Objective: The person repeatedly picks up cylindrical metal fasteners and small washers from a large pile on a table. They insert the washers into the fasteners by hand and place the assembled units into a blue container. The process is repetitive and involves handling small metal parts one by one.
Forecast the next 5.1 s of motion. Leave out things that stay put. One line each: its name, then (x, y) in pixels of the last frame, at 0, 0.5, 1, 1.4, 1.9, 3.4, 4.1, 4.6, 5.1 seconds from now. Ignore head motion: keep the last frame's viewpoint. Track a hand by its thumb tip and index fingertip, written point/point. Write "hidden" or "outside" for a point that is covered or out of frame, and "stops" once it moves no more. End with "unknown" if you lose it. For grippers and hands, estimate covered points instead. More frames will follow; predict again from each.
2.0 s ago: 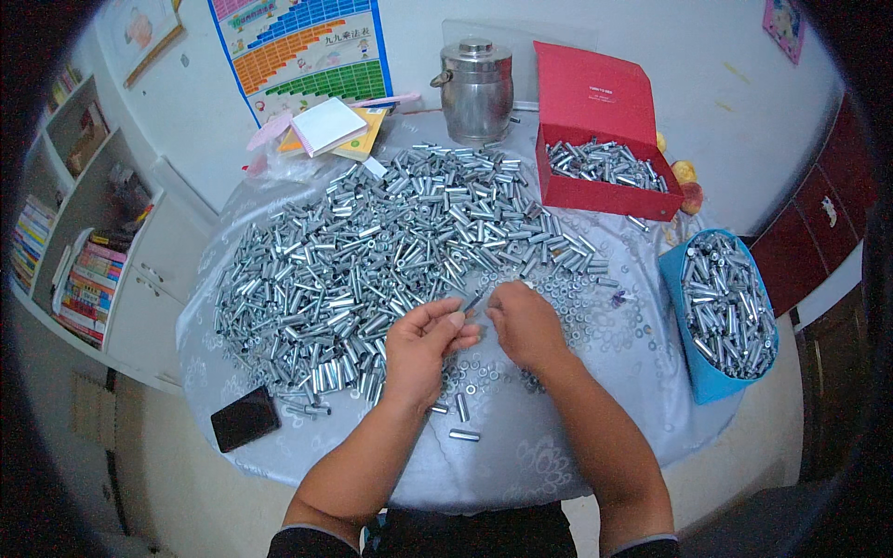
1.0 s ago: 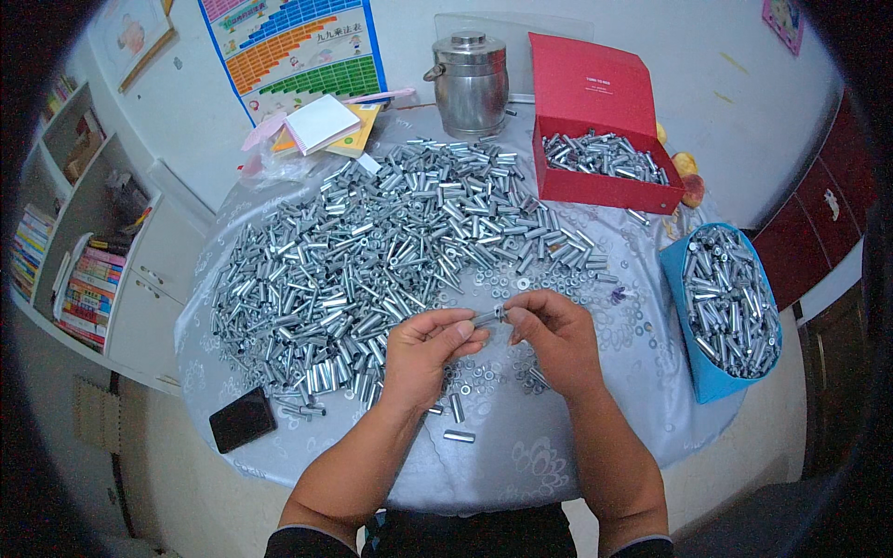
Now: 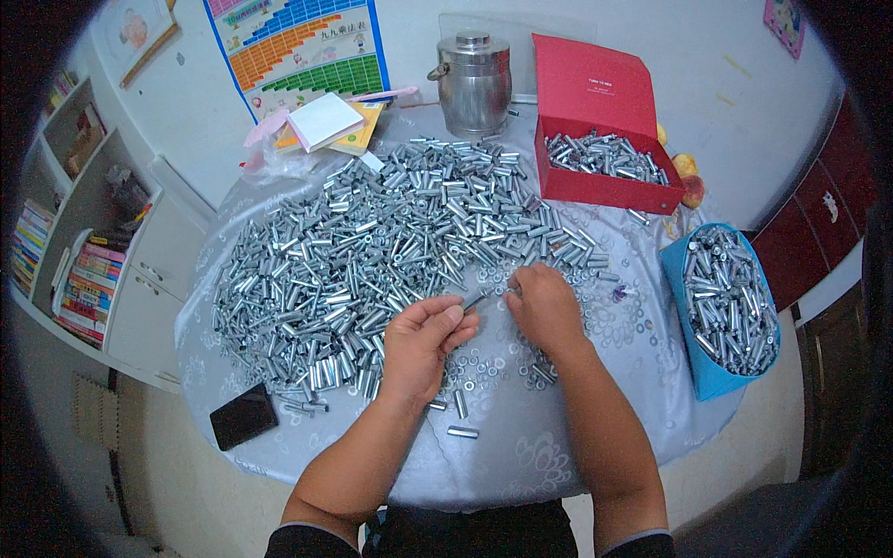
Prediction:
metal sleeve anchor bolt: (472, 300) (491, 316) (496, 321) (493, 318) (494, 321) (497, 324) (584, 356) (642, 374) (713, 334)
small metal nut: hidden (520, 308) (519, 311) (520, 316) (520, 318) (515, 320) (601, 358) (657, 378) hidden
left hand: (454, 311)/(457, 300) (471, 322)/(476, 313) (475, 327)/(478, 318) (473, 327)/(477, 317) (473, 325)/(476, 316) (474, 323)/(484, 319) (572, 365)/(577, 351) (631, 380)/(637, 366) (696, 330)/(701, 316)
right hand: (512, 298)/(519, 285) (528, 318)/(525, 300) (526, 321)/(522, 303) (526, 311)/(527, 314) (522, 314)/(520, 321) (516, 335)/(516, 316) (601, 375)/(605, 357) (649, 387)/(650, 374) (716, 356)/(727, 347)

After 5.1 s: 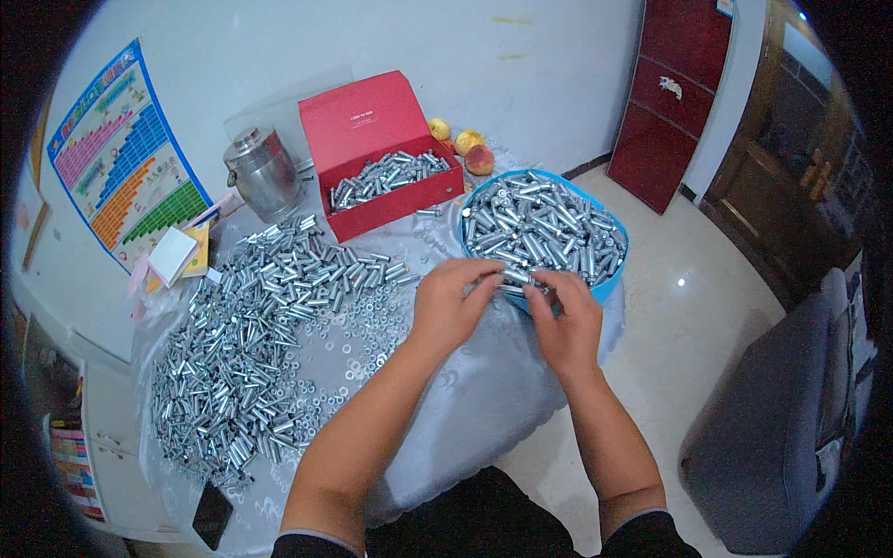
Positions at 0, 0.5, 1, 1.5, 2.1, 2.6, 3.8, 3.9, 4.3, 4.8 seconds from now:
cylindrical metal sleeve: hidden hidden hidden (399, 302) (303, 347) (308, 345) (313, 358) (317, 354) (307, 354) (301, 357)
threaded metal bolt: hidden hidden hidden hidden hidden (336, 303) (330, 340) (329, 342) (316, 356) (313, 358)
left hand: (495, 283)/(496, 267) (504, 280)/(509, 261) (415, 287)/(416, 276) (394, 311)/(393, 300) (305, 359)/(301, 345) (307, 359)/(305, 347) (314, 363)/(311, 351) (313, 363)/(311, 353) (292, 354)/(304, 349) (283, 359)/(298, 348)
right hand: (532, 293)/(539, 280) (556, 273)/(564, 266) (557, 274)/(566, 263) (442, 298)/(445, 286) (370, 286)/(370, 284) (342, 311)/(340, 299) (339, 331)/(341, 327) (338, 334)/(340, 331) (328, 358)/(327, 354) (357, 353)/(361, 344)

